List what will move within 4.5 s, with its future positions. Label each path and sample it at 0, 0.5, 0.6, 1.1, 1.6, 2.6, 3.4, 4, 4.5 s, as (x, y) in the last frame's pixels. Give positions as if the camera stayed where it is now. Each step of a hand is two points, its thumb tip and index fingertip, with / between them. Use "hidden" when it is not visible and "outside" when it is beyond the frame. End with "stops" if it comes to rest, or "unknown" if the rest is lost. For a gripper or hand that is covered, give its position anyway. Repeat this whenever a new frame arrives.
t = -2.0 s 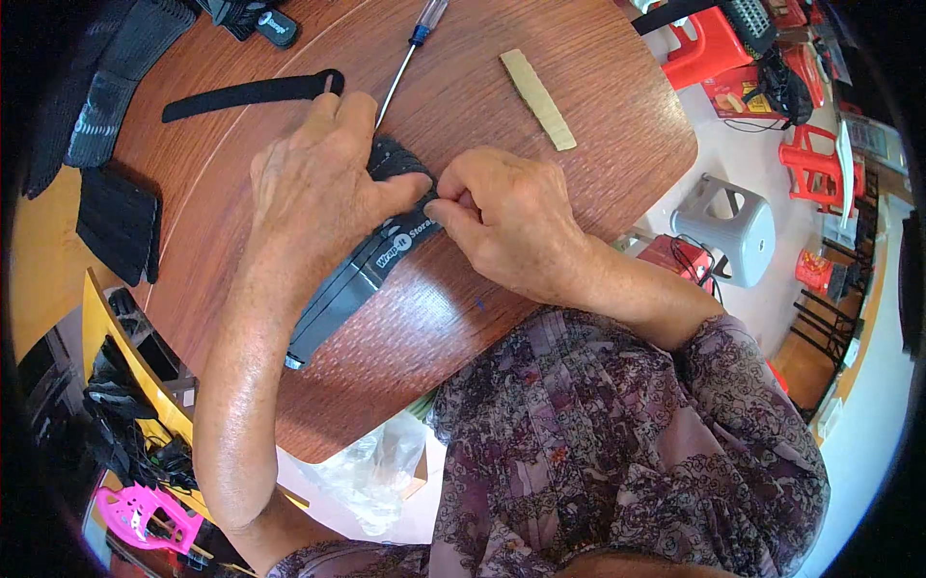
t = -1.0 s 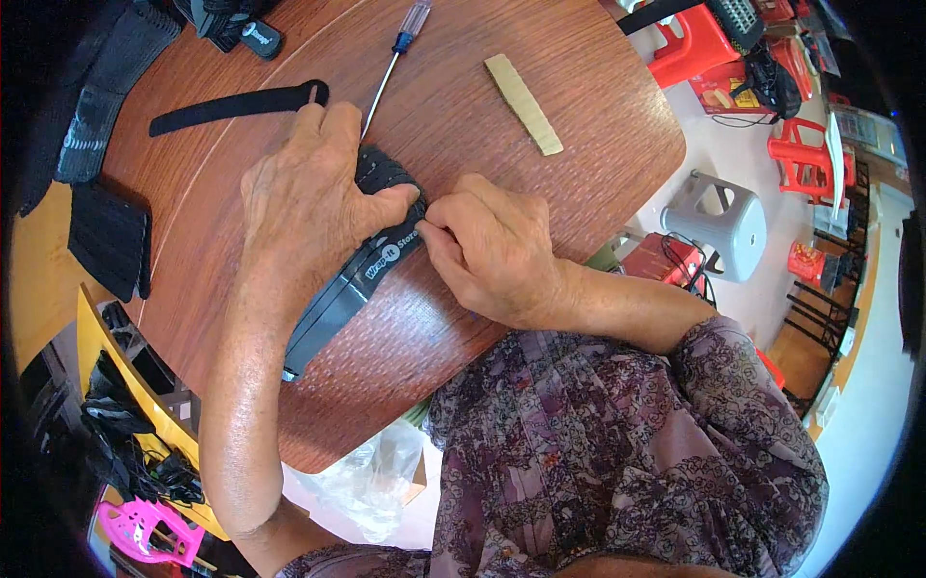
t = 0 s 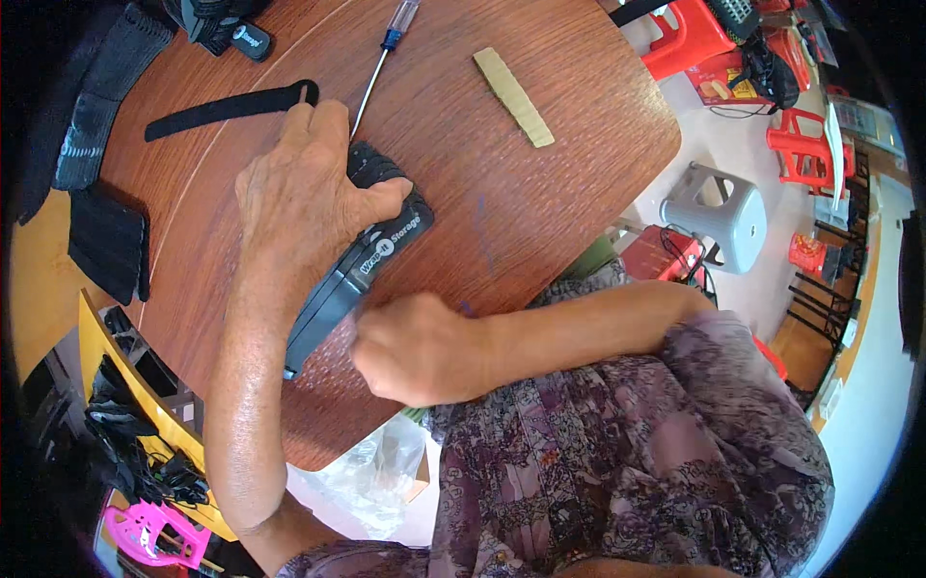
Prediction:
right hand: (369, 338)/(378, 335) (419, 223)/(438, 207) (417, 219)/(435, 207) (414, 235)/(423, 235) (408, 224)/(428, 212) (371, 323)/(378, 317) (414, 230)/(432, 221) (421, 217)/(435, 211) (423, 212)/(439, 201)

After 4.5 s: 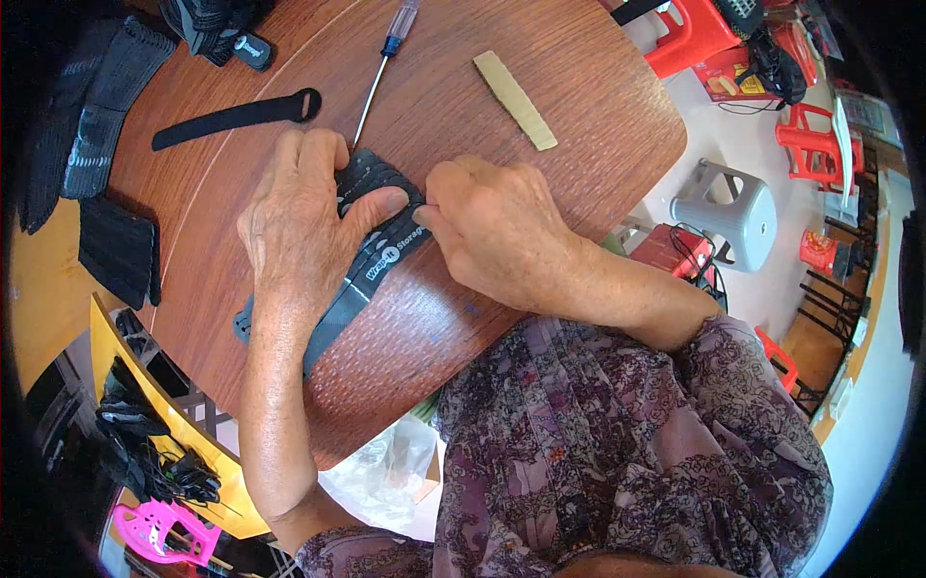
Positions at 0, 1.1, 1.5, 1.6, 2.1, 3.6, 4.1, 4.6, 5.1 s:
stack of black printed hook-and-loop straps: (352, 266) (314, 276) (316, 259) (319, 253) (315, 263) (323, 259) (320, 263) (360, 264) (351, 290)
tan cardboard strip: (515, 100) (496, 95) (469, 145) (433, 169) (385, 195) (522, 106) stops
left hand: (389, 200)/(341, 162) (462, 304)/(399, 229) (297, 363)/(261, 345) (295, 363)/(259, 346) (299, 357)/(265, 343) (268, 353)/(247, 349) (260, 352)/(244, 353) (371, 222)/(343, 214) (391, 219)/(353, 210)
right hand: (433, 215)/(449, 204) (498, 108)/(527, 95) (475, 149)/(494, 144) (439, 169)/(457, 158) (393, 186)/(414, 177) (432, 208)/(457, 188) (423, 226)/(447, 212) (424, 233)/(443, 220) (429, 237)/(446, 232)

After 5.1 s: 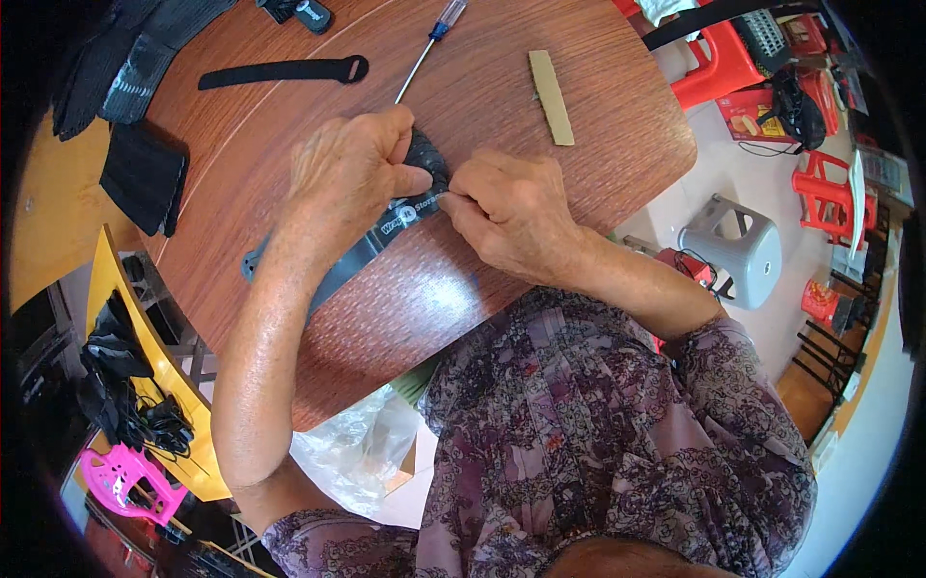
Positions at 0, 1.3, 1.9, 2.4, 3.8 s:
stack of black printed hook-and-loop straps: (368, 243) (366, 247) (350, 253) (354, 203) (331, 213)
left hand: (417, 184)/(384, 168) (421, 157)/(397, 138) (418, 158)/(391, 147) (353, 254)/(338, 218) (285, 321)/(290, 330)
right hand: (450, 204)/(466, 203) (437, 201)/(457, 200) (381, 297)/(405, 303) (421, 233)/(442, 212) (402, 194)/(426, 173)

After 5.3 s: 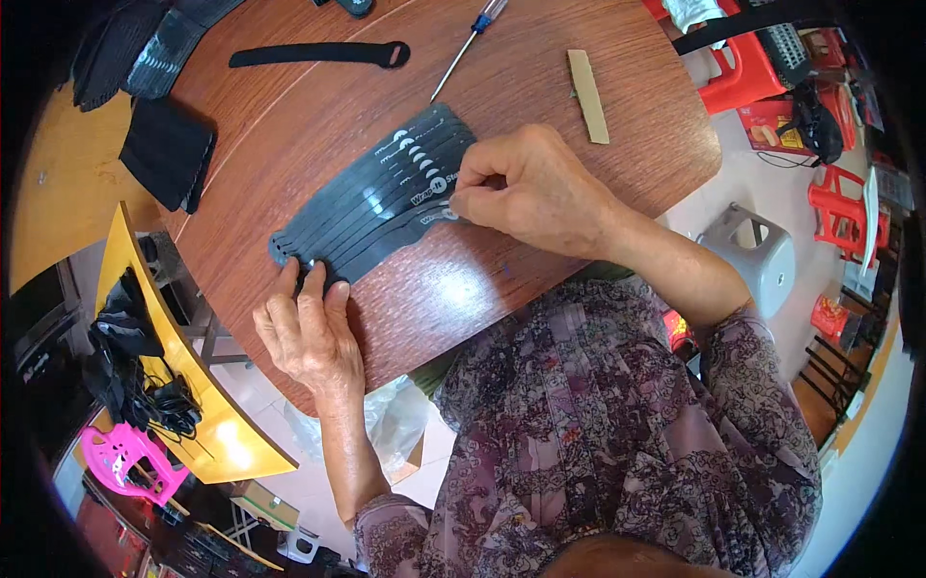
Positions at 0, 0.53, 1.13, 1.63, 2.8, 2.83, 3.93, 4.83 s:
stack of black printed hook-and-loop straps: (376, 199) (379, 195) (394, 193) (392, 194) (397, 193) (393, 195) (408, 222) (400, 224)
left hand: (338, 284)/(318, 268) (334, 285)/(317, 269) (336, 289)/(317, 269) (345, 288)/(317, 276) (343, 290)/(321, 270) (343, 290)/(321, 272) (465, 159)/(444, 141) (464, 160)/(449, 138)
right hand: (458, 202)/(476, 191) (477, 191)/(485, 178) (491, 185)/(492, 144) (494, 177)/(492, 132) (507, 172)/(513, 129) (509, 172)/(515, 132) (487, 190)/(507, 183) (484, 200)/(506, 188)

